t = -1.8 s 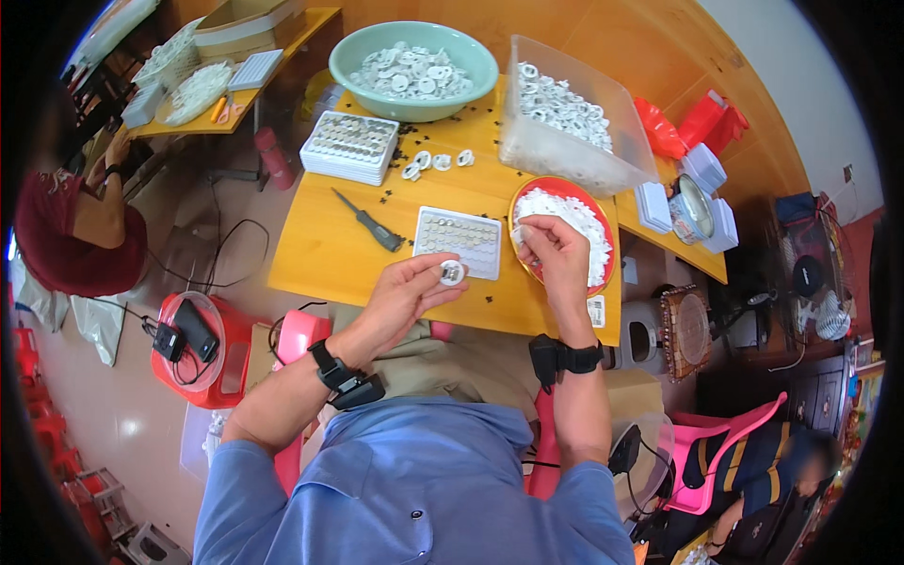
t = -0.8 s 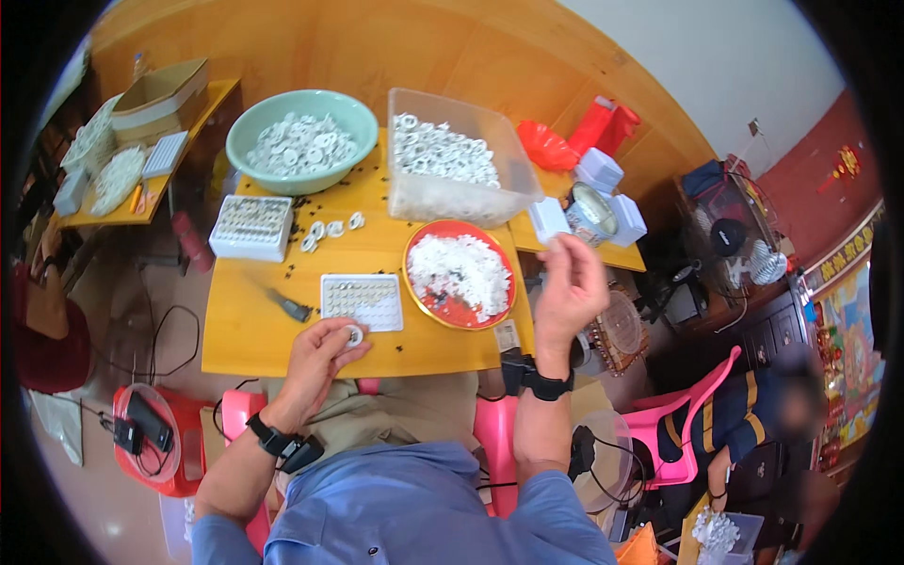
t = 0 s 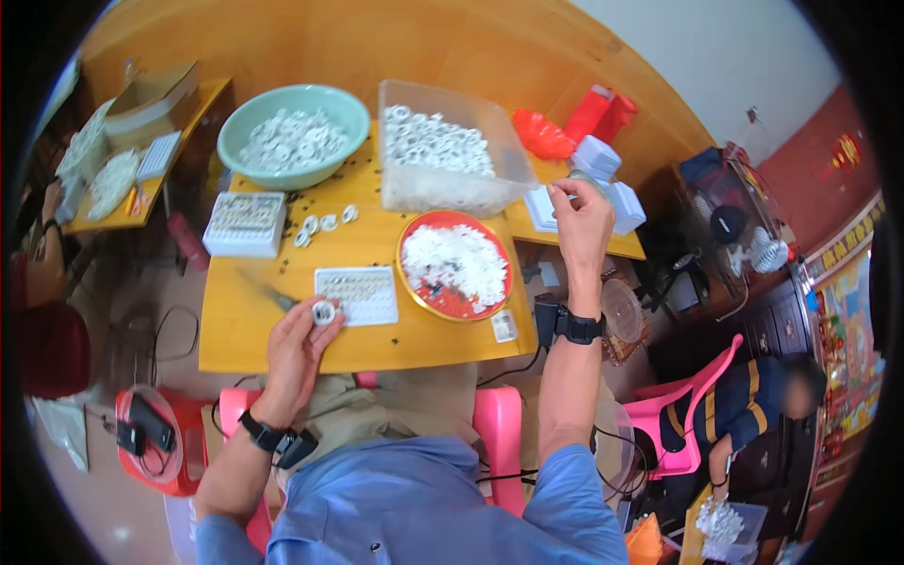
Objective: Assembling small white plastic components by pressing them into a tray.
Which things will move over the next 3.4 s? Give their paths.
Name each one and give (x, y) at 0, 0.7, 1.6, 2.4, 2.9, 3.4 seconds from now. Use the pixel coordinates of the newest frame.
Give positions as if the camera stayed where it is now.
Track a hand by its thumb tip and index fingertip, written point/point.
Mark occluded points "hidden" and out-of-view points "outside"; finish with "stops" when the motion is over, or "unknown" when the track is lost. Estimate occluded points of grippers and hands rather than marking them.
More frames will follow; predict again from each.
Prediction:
round white plastic housing: (323, 312) (307, 298) (325, 303) (327, 309) (335, 309) (323, 302)
small white plastic cover: hidden hidden hidden hidden (402, 281) (341, 299)
left hand: (308, 308)/(325, 300) (292, 300)/(305, 286) (309, 302)/(326, 288) (323, 312)/(330, 295) (335, 315)/(338, 295) (317, 306)/(326, 287)
right hand: (560, 188)/(561, 185) (381, 288)/(378, 285) (426, 261)/(428, 258) (446, 276)/(446, 276) (412, 290)/(410, 285) (349, 312)/(349, 304)

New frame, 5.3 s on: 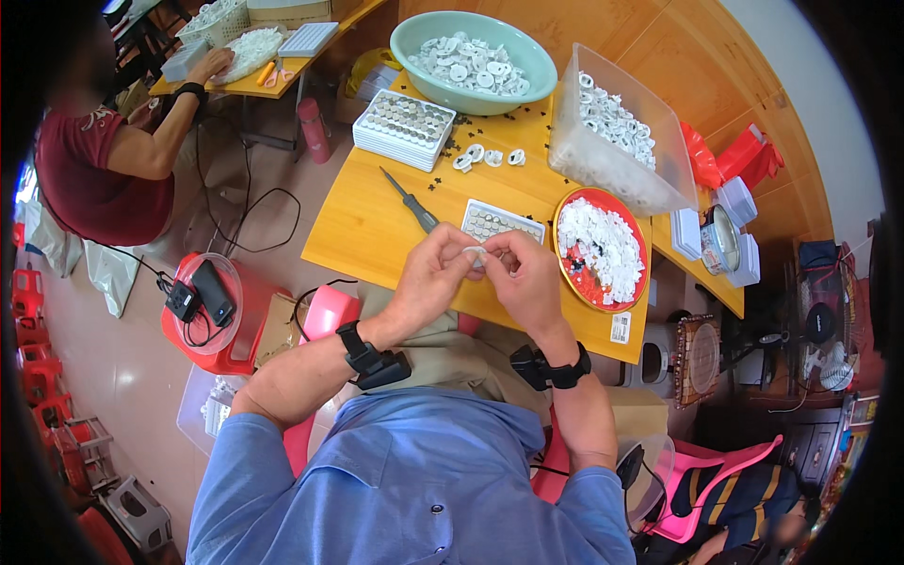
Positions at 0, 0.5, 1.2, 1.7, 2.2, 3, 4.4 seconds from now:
round white plastic housing: (476, 256) (484, 251) (481, 243) stops
left hand: (473, 253)/(475, 248) (477, 256)/(487, 238) (478, 248)/(490, 231) (469, 241)/(484, 229) stops
right hand: (483, 257)/(489, 248) (494, 250)/(494, 246) (495, 252)/(499, 242) (487, 252)/(488, 241) (486, 251)/(492, 242) (498, 243)/(503, 231) (484, 250)/(487, 247)

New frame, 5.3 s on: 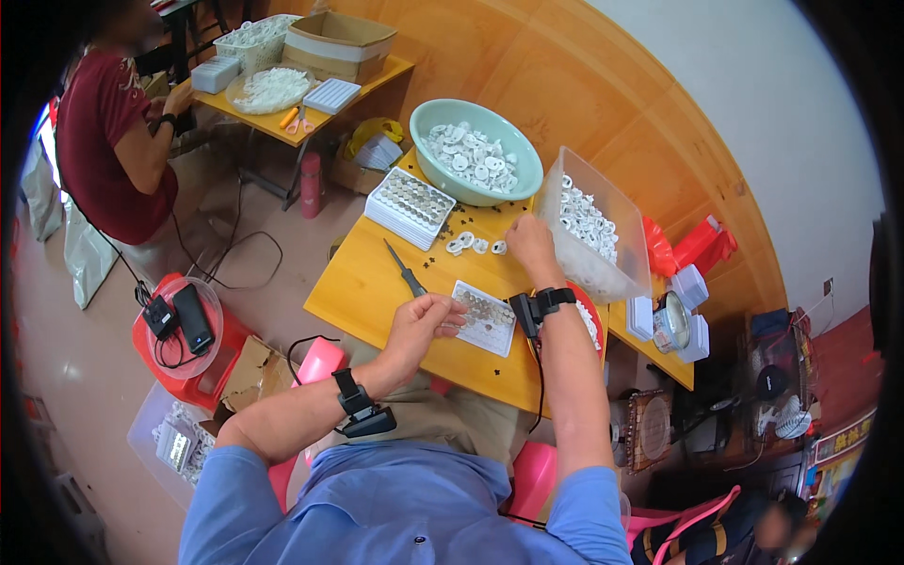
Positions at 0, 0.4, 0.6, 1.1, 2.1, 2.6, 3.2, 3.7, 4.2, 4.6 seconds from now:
round white plastic housing: (499, 247) (499, 246) (486, 284) (450, 292) (462, 310) (466, 315) (467, 318) (452, 297) (457, 304) (462, 309)
left hand: (448, 300)/(459, 308) (447, 301)/(460, 307) (447, 293)/(461, 286) (438, 289)/(451, 280) (447, 302)/(464, 298) (451, 308)/(469, 301) (454, 311)/(469, 304) (434, 290)/(451, 286) unknown
right hand: (515, 231)/(517, 230) (508, 244)/(511, 248) (496, 279)/(495, 281) (493, 304)/(495, 300) (499, 317)/(499, 312) (479, 322)/(481, 317) (479, 321)/(479, 319) (482, 319)/(478, 315) (481, 328)/(482, 323) (486, 324)/(487, 318)

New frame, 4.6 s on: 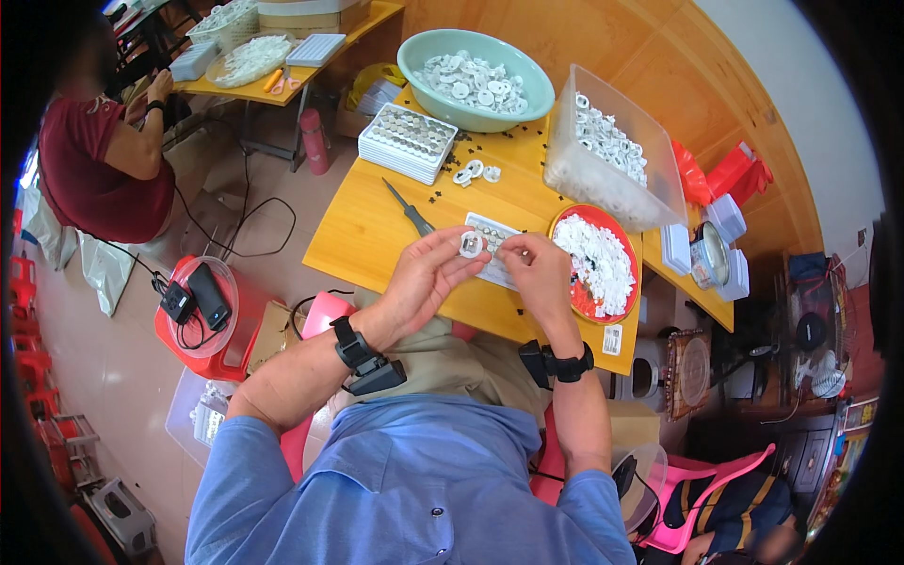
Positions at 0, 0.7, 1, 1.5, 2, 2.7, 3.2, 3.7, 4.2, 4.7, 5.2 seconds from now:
round white plastic housing: (470, 244) (477, 248) (477, 251) (472, 255) (470, 256) (473, 264) stops
small white plastic cover: hidden hidden hidden hidden hidden hidden (574, 235) (509, 249) (487, 259) (486, 260) hidden
left hand: (454, 236)/(474, 231) (462, 242)/(480, 236) (463, 245)/(480, 239) (461, 249)/(475, 242) (461, 250)/(474, 243) (473, 257)/(485, 252) (464, 246)/(486, 246) (464, 251)/(485, 246) stops
right hand: (503, 259)/(505, 253) (491, 254)/(493, 249) (490, 254)/(490, 251) (481, 260)/(486, 254) (478, 258)/(483, 249) (570, 256)/(566, 250) (580, 240)/(577, 235) (518, 253)/(515, 249) (498, 261)/(495, 253) stops

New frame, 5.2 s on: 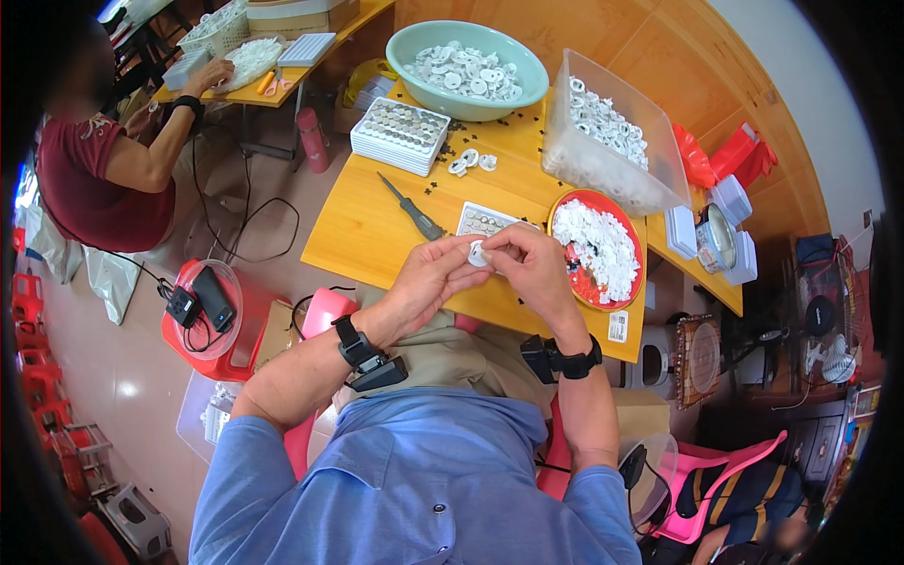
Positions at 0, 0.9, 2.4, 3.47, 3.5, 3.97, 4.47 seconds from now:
round white plastic housing: (479, 253) (474, 254) (473, 238) (502, 193) (515, 150) hidden hidden
left hand: (466, 245)/(485, 242) (472, 250)/(476, 243) (464, 237)/(475, 230) (451, 228)/(457, 220) (449, 226)/(453, 218) (439, 222)/(441, 213) (448, 223)/(451, 213)
right hand: (494, 255)/(491, 247) (485, 255)/(484, 248) (479, 254)/(487, 241) (529, 187)/(526, 188) (538, 160)/(533, 161) (510, 158)/(502, 151) (496, 182)/(493, 181)

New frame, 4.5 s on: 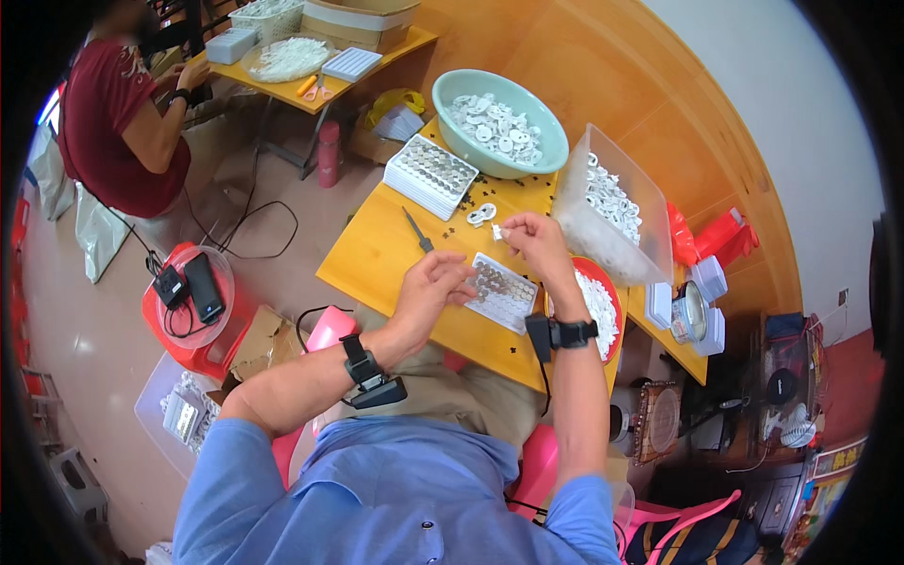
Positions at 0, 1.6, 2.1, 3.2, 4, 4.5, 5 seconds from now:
round white plastic housing: (499, 232) (469, 266) (477, 273) (489, 295) (468, 265) (478, 275) (488, 290)
left hand: (463, 268)/(466, 258) (455, 258)/(467, 255) (461, 264)/(473, 262) (476, 287)/(485, 283) (452, 257)/(463, 255) (461, 265)/(472, 265) (472, 280)/(484, 279)
right hand: (509, 237)/(507, 235) (501, 308)/(493, 302) (502, 306)/(499, 306) (499, 299)/(499, 295) (501, 299)/(493, 293) (500, 301)/(497, 299) (502, 296)/(506, 288)

